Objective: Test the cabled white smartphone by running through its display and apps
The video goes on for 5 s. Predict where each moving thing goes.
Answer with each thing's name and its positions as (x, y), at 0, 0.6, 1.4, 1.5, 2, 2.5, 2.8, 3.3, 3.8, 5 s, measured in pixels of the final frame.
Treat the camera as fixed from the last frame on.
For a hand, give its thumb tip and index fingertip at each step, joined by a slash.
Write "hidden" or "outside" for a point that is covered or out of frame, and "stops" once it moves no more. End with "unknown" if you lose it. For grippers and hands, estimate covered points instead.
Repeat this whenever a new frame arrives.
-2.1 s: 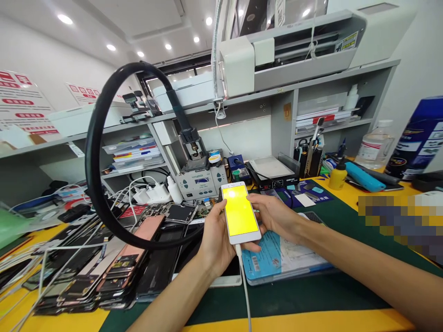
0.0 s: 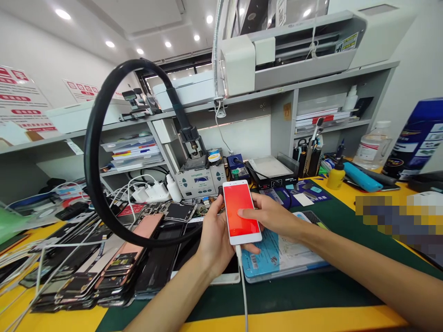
left hand: (226, 198)/(252, 202) (226, 197)/(252, 200) (227, 198)/(250, 199) (227, 198)/(251, 200) (228, 198)/(251, 201) (226, 198)/(250, 200) (227, 198)/(252, 201) (244, 206)/(251, 204) (237, 204)/(249, 202) (232, 201)/(248, 199)
right hand: (240, 211)/(236, 205) (244, 204)/(235, 202) (240, 202)/(235, 201) (238, 202)/(235, 204) (238, 207)/(235, 204) (242, 209)/(234, 200) (238, 209)/(235, 206) (245, 198)/(240, 208) (243, 196)/(235, 203) (240, 208)/(235, 204)

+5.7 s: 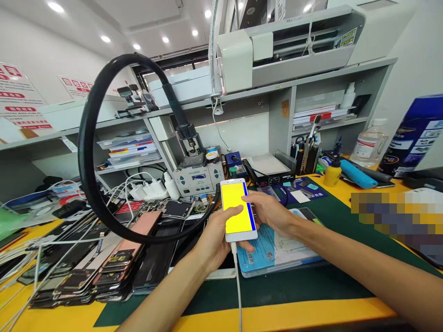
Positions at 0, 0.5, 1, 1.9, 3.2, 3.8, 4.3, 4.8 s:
left hand: (243, 207)/(246, 202) (238, 205)/(244, 201) (229, 199)/(245, 197) (239, 206)/(247, 204) (227, 196)/(248, 198) (227, 197)/(248, 199) (232, 199)/(246, 197) (232, 202)/(247, 199)
right hand: (240, 198)/(231, 199) (239, 195)/(233, 201) (238, 201)/(233, 202) (240, 194)/(239, 204) (237, 210)/(234, 203) (237, 210)/(234, 203) (243, 201)/(234, 200) (238, 198)/(233, 201)

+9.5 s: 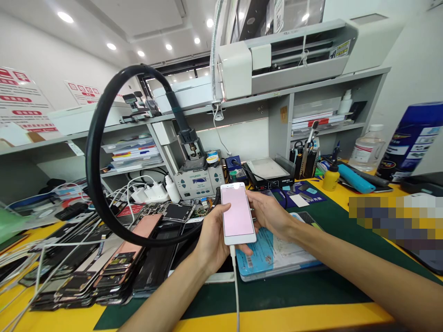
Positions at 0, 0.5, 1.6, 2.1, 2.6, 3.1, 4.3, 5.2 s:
right hand: (245, 190)/(232, 201) (245, 190)/(233, 203) (240, 196)/(233, 204) (242, 210)/(232, 205) (243, 199)/(231, 203) (242, 205)/(232, 205) (239, 197)/(233, 206) (239, 195)/(233, 208)

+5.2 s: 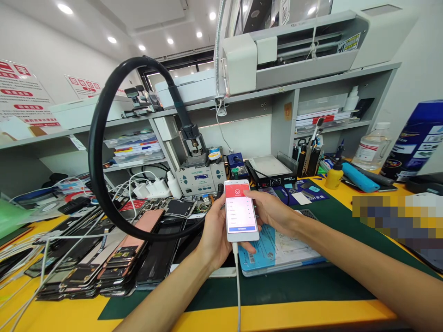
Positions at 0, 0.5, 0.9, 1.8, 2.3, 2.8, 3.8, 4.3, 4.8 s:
left hand: (231, 196)/(250, 196) (224, 195)/(249, 199) (225, 195)/(249, 200) (236, 204)/(247, 202) (242, 206)/(246, 201) (245, 209)/(249, 205) (243, 209)/(250, 206) (246, 210)/(249, 205) (229, 202)/(250, 202)
right hand: (242, 191)/(235, 204) (245, 219)/(232, 204) (246, 217)/(232, 205) (243, 194)/(237, 207) (245, 192)/(233, 199) stops

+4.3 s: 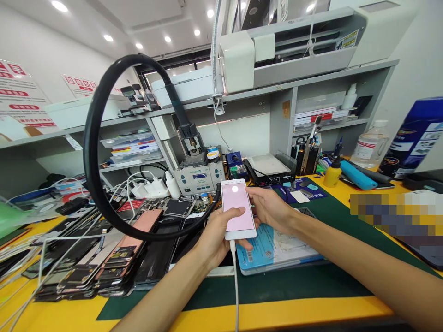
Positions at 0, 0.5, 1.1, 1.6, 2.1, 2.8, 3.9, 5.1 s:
left hand: (244, 209)/(248, 203) (228, 201)/(249, 201) (227, 199)/(248, 200) (227, 201)/(245, 197) (229, 199)/(245, 195) (227, 197)/(246, 195) (226, 198)/(248, 200) (237, 205)/(247, 202)
right hand: (244, 188)/(233, 199) (244, 188)/(234, 199) (245, 186)/(232, 198) (241, 192)/(233, 202) (238, 198)/(233, 204) (242, 192)/(233, 201) (246, 219)/(233, 205) (243, 194)/(237, 206)

